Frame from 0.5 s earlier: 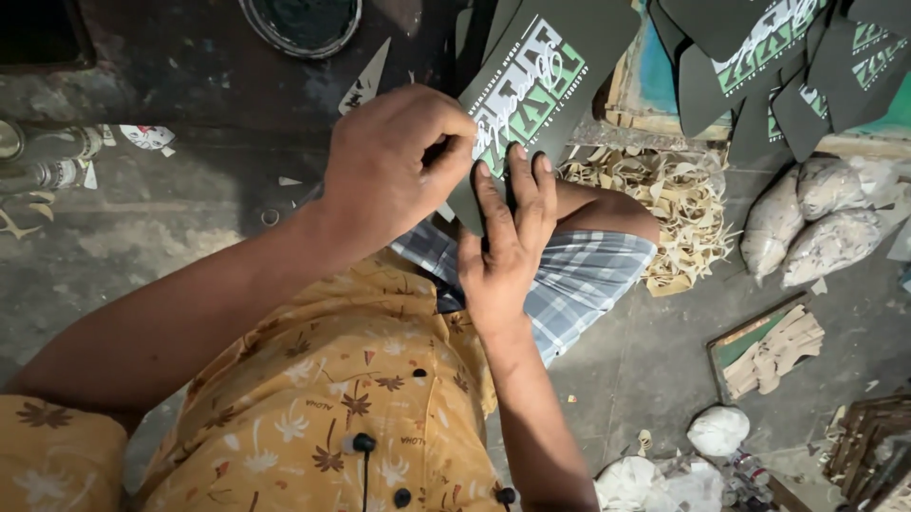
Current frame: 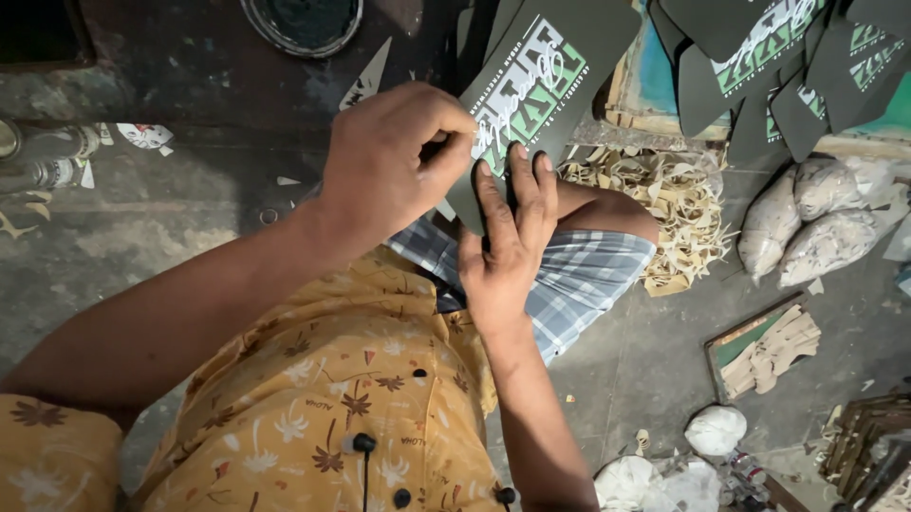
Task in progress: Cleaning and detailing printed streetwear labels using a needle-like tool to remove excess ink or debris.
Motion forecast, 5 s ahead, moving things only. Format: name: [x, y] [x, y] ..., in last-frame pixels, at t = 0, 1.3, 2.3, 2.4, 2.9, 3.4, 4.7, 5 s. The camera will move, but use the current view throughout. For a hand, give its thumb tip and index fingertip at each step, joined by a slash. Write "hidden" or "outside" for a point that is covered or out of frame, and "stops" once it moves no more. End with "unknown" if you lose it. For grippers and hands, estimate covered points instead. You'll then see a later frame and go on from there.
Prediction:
thin needle tool: [474, 137] [339, 22] [475, 123] [475, 124] [473, 122] [418, 104] hidden [383, 48]
dark printed streetwear label: [532, 94] [504, 95] [527, 93] [528, 94] [526, 95] [635, 84] outside outside
dark printed streetwear label: hidden hidden hidden hidden hidden [496, 123] [492, 102] [511, 89]
left hand: [468, 131]/[458, 131] [328, 27]/[324, 21] [471, 115]/[451, 119] [470, 115]/[450, 119] [470, 116]/[450, 119] [400, 97]/[387, 100] outside [370, 47]/[362, 42]
right hand: [477, 224]/[482, 170] [487, 232]/[468, 189] [486, 230]/[470, 190] [486, 229]/[469, 189] [487, 231]/[468, 190] [708, 161]/[718, 128] [479, 224]/[483, 189] [486, 226]/[488, 184]

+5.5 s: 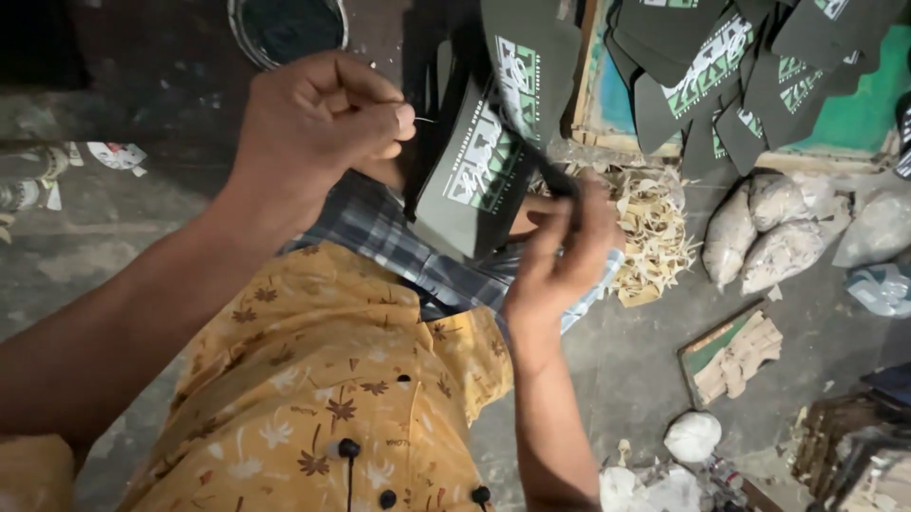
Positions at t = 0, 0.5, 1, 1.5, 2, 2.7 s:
thin needle tool: [421, 119] [455, 136] [487, 118] [487, 121] [411, 65] hidden
dark printed streetwear label: [530, 88] outside stops
left hand: [400, 116]/[394, 106] [444, 132]/[434, 128] [475, 123]/[470, 117] [475, 124]/[469, 121] [391, 71]/[384, 67] [286, 45]/[278, 39]
right hand: [554, 213]/[587, 182] [472, 266]/[459, 224] [461, 262]/[446, 217] [461, 260]/[444, 216] [459, 270]/[444, 223] [460, 265]/[444, 225]

